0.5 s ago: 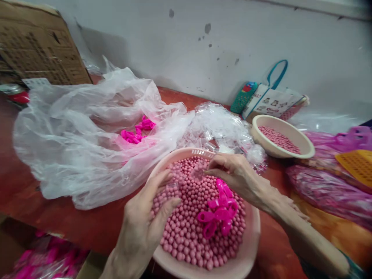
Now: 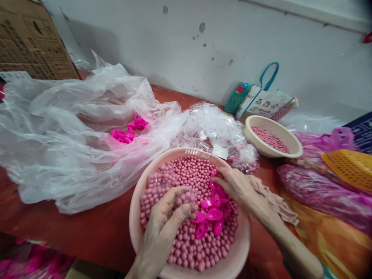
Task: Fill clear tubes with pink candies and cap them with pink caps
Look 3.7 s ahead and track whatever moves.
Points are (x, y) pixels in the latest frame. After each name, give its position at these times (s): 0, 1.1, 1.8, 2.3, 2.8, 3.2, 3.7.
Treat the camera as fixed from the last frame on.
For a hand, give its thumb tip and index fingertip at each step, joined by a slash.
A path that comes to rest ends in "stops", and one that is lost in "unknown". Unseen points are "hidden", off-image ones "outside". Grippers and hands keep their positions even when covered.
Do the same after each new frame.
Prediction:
clear tube of pink candies: (186, 201) (184, 212) (182, 218) (178, 212) (175, 213) (181, 213) (173, 217)
pink flip cap: hidden (191, 202) (189, 206) (186, 202) (183, 204) (189, 205) (179, 206)
left hand: (189, 204)/(189, 192) (188, 216)/(192, 199) (187, 218)/(192, 205) (182, 213)/(183, 191) (182, 212)/(184, 193) (183, 215)/(181, 192) (176, 214)/(178, 196)
right hand: (216, 176)/(221, 182) (204, 206)/(197, 194) (208, 213)/(190, 206) (180, 224)/(185, 198) (182, 233)/(186, 194) (195, 204)/(191, 191) (180, 229)/(175, 193)

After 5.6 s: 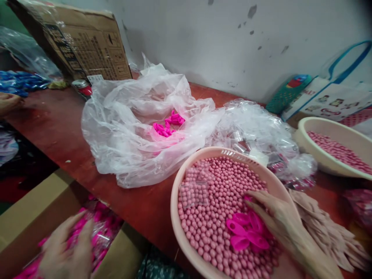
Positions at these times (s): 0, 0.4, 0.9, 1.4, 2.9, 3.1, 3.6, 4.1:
clear tube of pink candies: (195, 195) (195, 195) (198, 198) (208, 209) (208, 219) (208, 220) (207, 214) (206, 216)
pink flip cap: hidden hidden hidden (245, 210) (213, 202) (212, 207) (214, 201) (211, 201)
left hand: (106, 209)/(103, 197) (189, 192)/(187, 182) (190, 205)/(198, 207) (207, 213)/(216, 191) (210, 213)/(214, 193) (211, 219)/(216, 199) (208, 209)/(210, 186) (204, 212)/(206, 186)
right hand: (252, 200)/(243, 196) (250, 204)/(248, 199) (249, 198)/(252, 205) (253, 207)/(252, 208) (209, 226)/(214, 199) (212, 226)/(213, 204) (233, 200)/(235, 191) (202, 228)/(205, 195)

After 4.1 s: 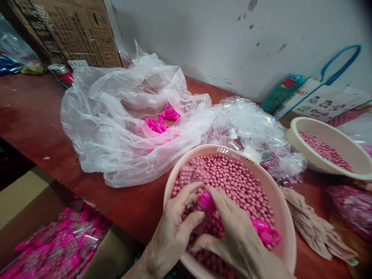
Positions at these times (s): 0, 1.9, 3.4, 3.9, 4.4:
clear tube of pink candies: (201, 216) (197, 219) (112, 211) hidden hidden
pink flip cap: (206, 201) (200, 204) (104, 195) hidden hidden
clear tube of pink candies: hidden (194, 188) (194, 188) (194, 188) (222, 190)
left hand: (199, 213)/(201, 186) (201, 206)/(204, 197) (133, 198)/(121, 183) unknown
right hand: (196, 229)/(200, 195) (196, 224)/(194, 201) (208, 192)/(212, 178) (203, 180)/(204, 181) (228, 190)/(227, 191)

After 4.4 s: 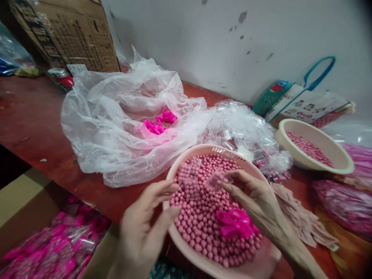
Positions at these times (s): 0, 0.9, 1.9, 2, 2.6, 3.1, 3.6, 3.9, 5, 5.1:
clear tube of pink candies: (216, 182) (208, 198) (201, 201) (201, 202) (207, 200) (204, 199) (201, 199) (201, 196) (194, 193) (198, 197)
pink flip cap: hidden (216, 191) (207, 190) (207, 191) (213, 189) (209, 187) (208, 187) (208, 185) (202, 184) (208, 191)
right hand: (222, 183)/(220, 184) (228, 194)/(218, 198) (210, 203)/(211, 206) (211, 202)/(211, 207) (222, 187)/(222, 196) (200, 205)/(206, 177) (196, 212)/(205, 176) (197, 213)/(204, 177) (212, 175)/(198, 171) (217, 161)/(195, 171)

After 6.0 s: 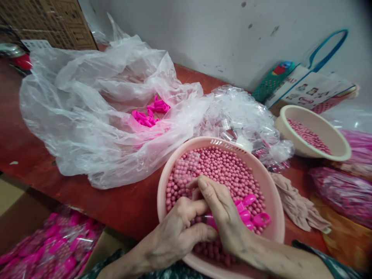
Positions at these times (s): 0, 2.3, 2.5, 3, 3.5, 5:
clear tube of pink candies: (192, 161) (212, 178) (211, 195) (217, 213) (215, 208) (208, 211)
left hand: (216, 233)/(221, 235) (159, 209)/(154, 192) (213, 204)/(208, 180) (223, 216)/(225, 200) (217, 216)/(220, 194) (218, 211)/(219, 197)
right hand: (204, 183)/(195, 200) (218, 176)/(223, 184) (222, 194)/(227, 200) (225, 216)/(223, 213) (232, 198)/(227, 195) (235, 213)/(221, 200)

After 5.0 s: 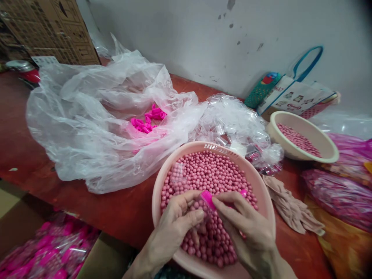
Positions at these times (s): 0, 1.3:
left hand: (209, 211)/(211, 198) (204, 202)/(204, 189)
right hand: (224, 213)/(210, 200) (225, 195)/(223, 191)

